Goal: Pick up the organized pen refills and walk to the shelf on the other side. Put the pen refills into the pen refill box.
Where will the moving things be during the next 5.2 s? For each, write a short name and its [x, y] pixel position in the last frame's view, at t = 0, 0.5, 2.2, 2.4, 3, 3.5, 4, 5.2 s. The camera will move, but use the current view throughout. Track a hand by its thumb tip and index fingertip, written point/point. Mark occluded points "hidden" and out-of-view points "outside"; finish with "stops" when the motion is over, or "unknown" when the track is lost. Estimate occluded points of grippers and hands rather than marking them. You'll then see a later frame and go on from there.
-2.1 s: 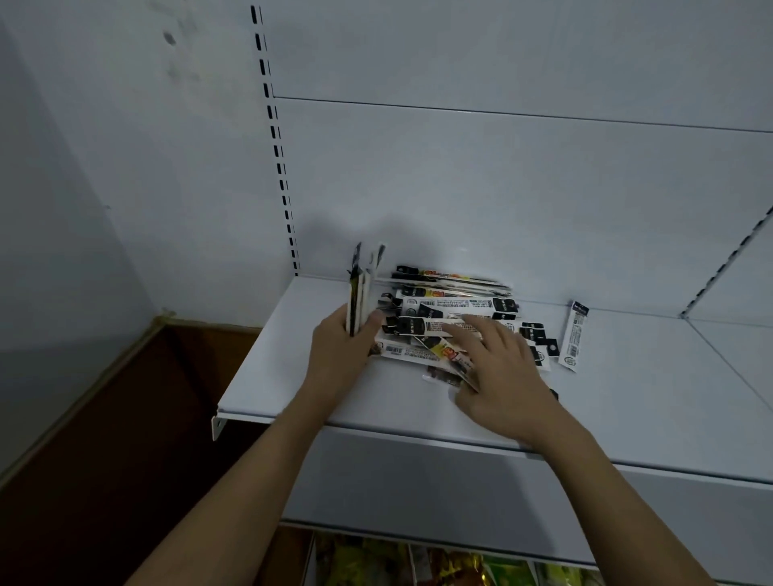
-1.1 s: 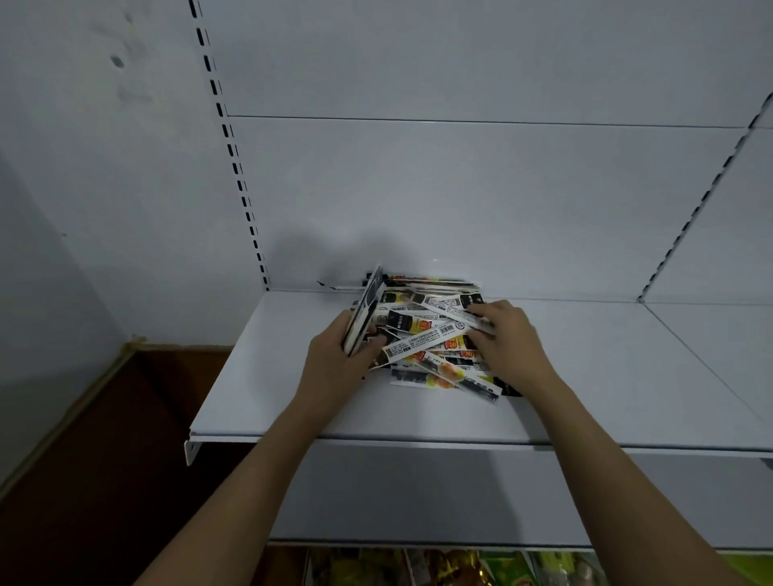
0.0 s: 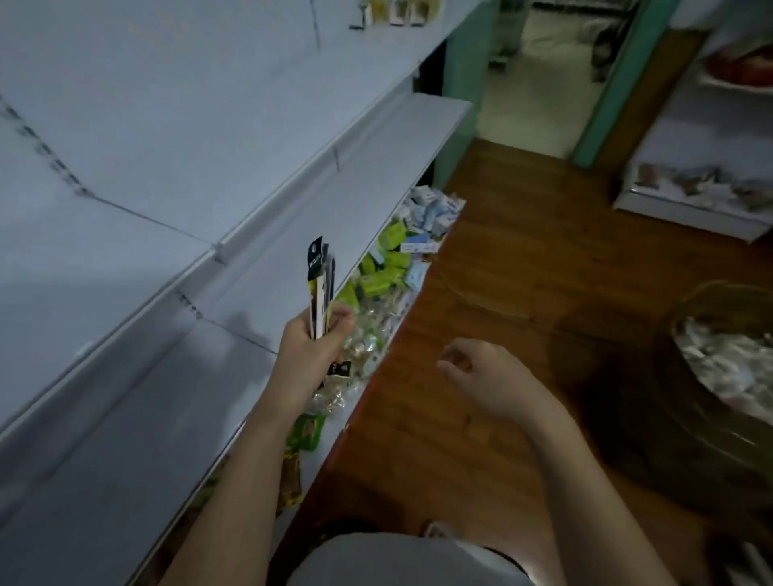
bunch of packaged pen refills: [321, 302] [424, 212] [494, 24] [491, 3] outside outside outside hidden
yellow and white pen refill box: hidden hidden [417, 19] [417, 19] [417, 19] [424, 14] outside outside
left hand: [353, 318]/[356, 322] [441, 219]/[443, 230] [500, 30]/[510, 34] [502, 6]/[502, 10] outside outside outside outside
right hand: [436, 360]/[438, 358] [489, 260]/[489, 265] [547, 59]/[545, 68] outside outside [428, 12]/outside outside outside

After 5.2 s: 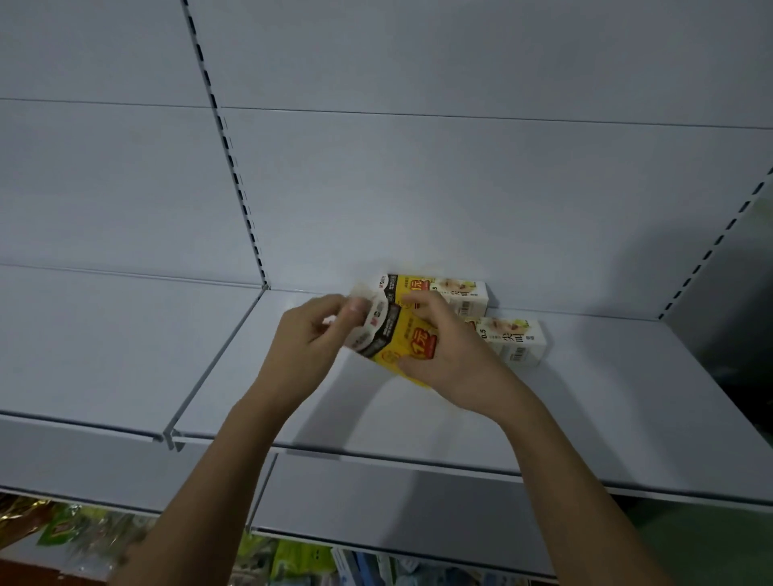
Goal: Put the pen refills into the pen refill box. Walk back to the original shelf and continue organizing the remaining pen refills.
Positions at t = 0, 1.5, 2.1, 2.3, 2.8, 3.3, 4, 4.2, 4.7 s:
yellow and white pen refill box: [413, 342] [408, 397] hidden hidden hidden hidden hidden hidden hidden
left hand: [357, 298]/[370, 322] outside outside outside outside outside outside outside outside
right hand: [396, 357]/[395, 300] outside outside outside outside outside outside outside outside

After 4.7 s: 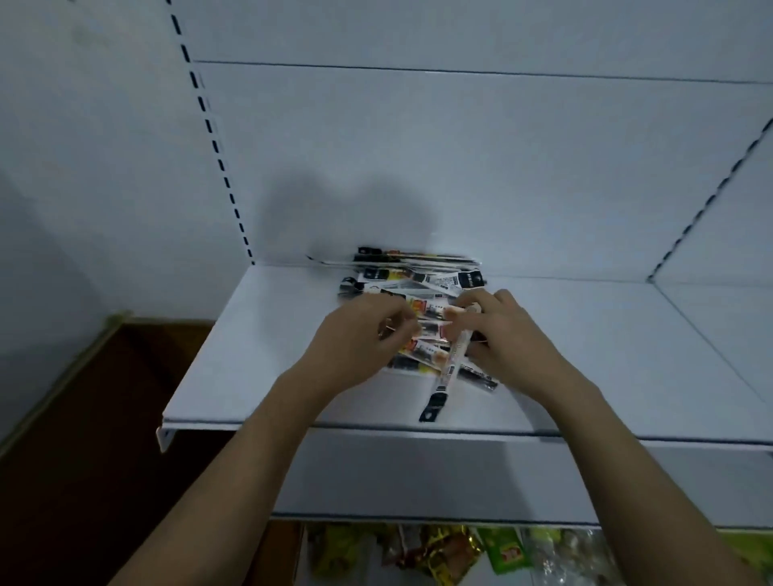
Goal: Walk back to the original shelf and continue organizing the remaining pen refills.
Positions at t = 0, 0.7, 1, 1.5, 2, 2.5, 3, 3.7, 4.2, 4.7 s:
bunch of packaged pen refills: hidden [358, 321] [364, 348] [383, 343] [382, 346] [377, 350] [378, 340] [381, 348] [360, 332] [369, 330]
left hand: [415, 320]/[414, 328] [362, 318]/[362, 321] [380, 341]/[363, 332] [397, 352]/[389, 334] [389, 340]/[398, 318] [393, 350]/[385, 328] [366, 347]/[391, 312] [393, 346]/[394, 324] [340, 350]/[360, 314] [357, 335]/[373, 300]
right hand: [465, 348]/[445, 342] [447, 330]/[459, 306] [441, 359]/[444, 351] [472, 308]/[460, 307] [467, 324]/[464, 315] [425, 344]/[413, 338] [435, 373]/[441, 377] [458, 339]/[440, 334] [466, 324]/[453, 319] [470, 330]/[465, 329]

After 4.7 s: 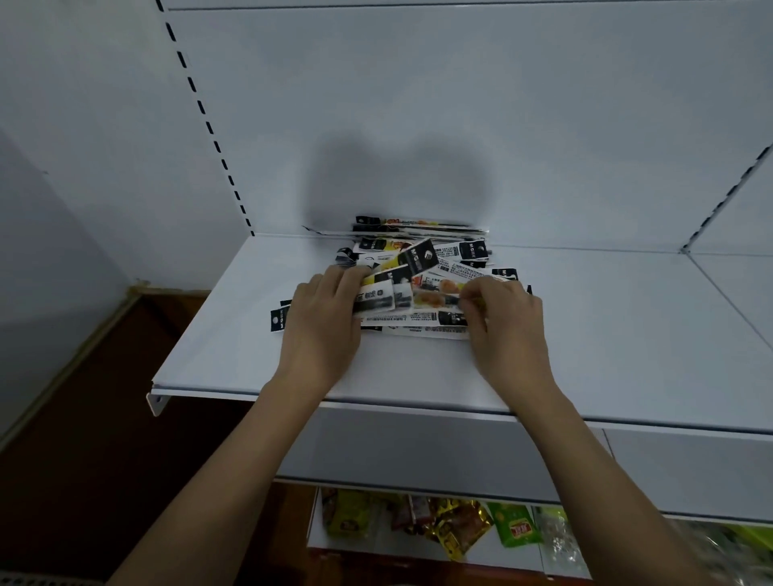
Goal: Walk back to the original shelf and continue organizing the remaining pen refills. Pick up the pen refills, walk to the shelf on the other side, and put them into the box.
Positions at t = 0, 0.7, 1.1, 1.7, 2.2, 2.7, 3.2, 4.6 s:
bunch of packaged pen refills: [356, 300] [378, 326] [368, 308] [449, 315] outside outside outside outside
left hand: [344, 305]/[361, 269] [371, 329]/[406, 297] [347, 317]/[369, 286] [478, 336]/[476, 347] outside outside outside outside
right hand: [467, 301]/[462, 300] [479, 292]/[450, 279] [428, 282]/[409, 263] [582, 469]/[569, 473] outside unknown

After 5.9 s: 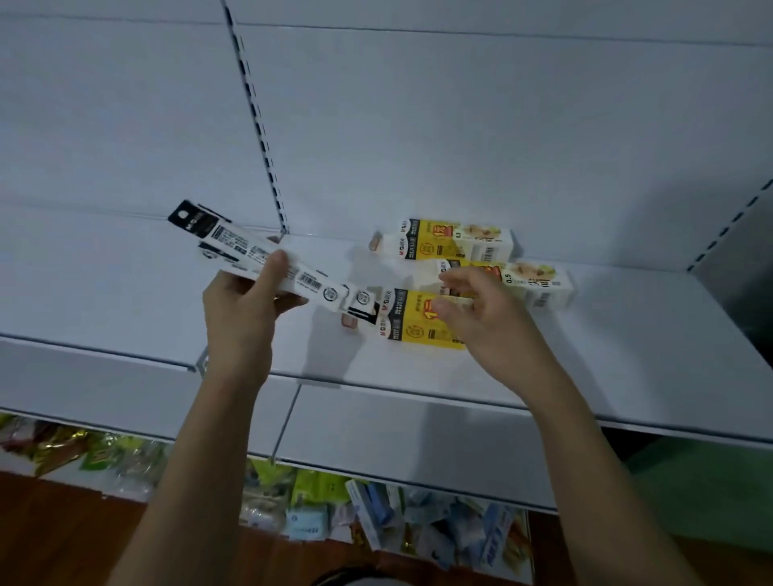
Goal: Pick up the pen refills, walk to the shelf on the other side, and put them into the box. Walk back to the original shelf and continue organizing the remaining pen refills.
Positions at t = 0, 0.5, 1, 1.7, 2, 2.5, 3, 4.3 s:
bunch of packaged pen refills: [273, 262] [255, 211] [337, 155] hidden hidden hidden hidden hidden
yellow and white pen refill box: [444, 320] [425, 279] [429, 272] [438, 260] [465, 302] [499, 328] [499, 328] hidden
left hand: [283, 254]/[288, 261] [271, 202]/[259, 190] [367, 167]/[357, 166] [406, 192]/[405, 236] [425, 276]/[414, 286] [406, 283]/[400, 287] [196, 426]/[188, 420] outside
right hand: [433, 296]/[435, 275] [392, 291]/[400, 238] [405, 276]/[424, 225] [416, 277]/[429, 226] [438, 322]/[436, 270] [471, 285]/[464, 267] [321, 385]/[312, 396] outside

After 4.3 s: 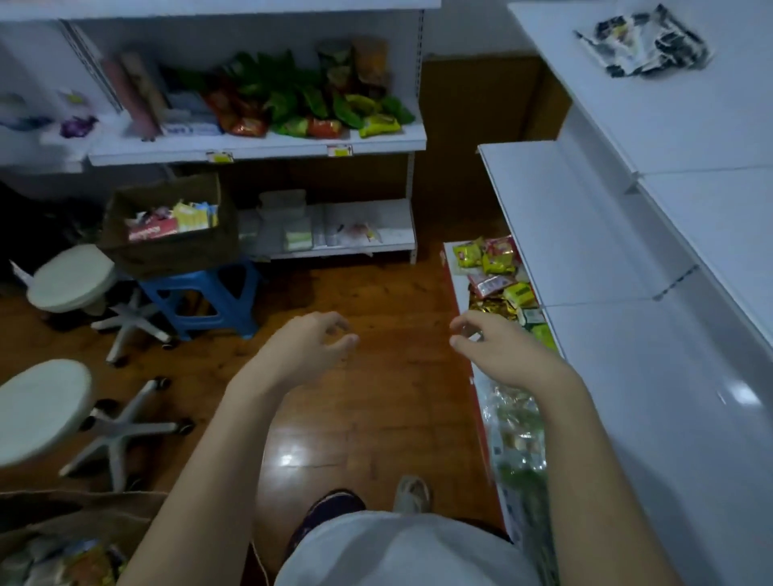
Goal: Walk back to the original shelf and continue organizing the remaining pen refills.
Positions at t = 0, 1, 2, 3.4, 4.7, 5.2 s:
small bunch of packaged pen refills: hidden hidden hidden [589, 12] [593, 32] [583, 32]
left hand: [356, 334]/[351, 324] [413, 122]/[410, 128] [590, 13]/[593, 17] [584, 20]/[598, 11] [576, 35]/[587, 26] [571, 32]/[596, 22]
right hand: [451, 332]/[448, 321] [458, 133]/[458, 139] [594, 45]/[606, 48] [590, 11]/[588, 13] [633, 36]/[636, 30] [617, 44]/[622, 44]

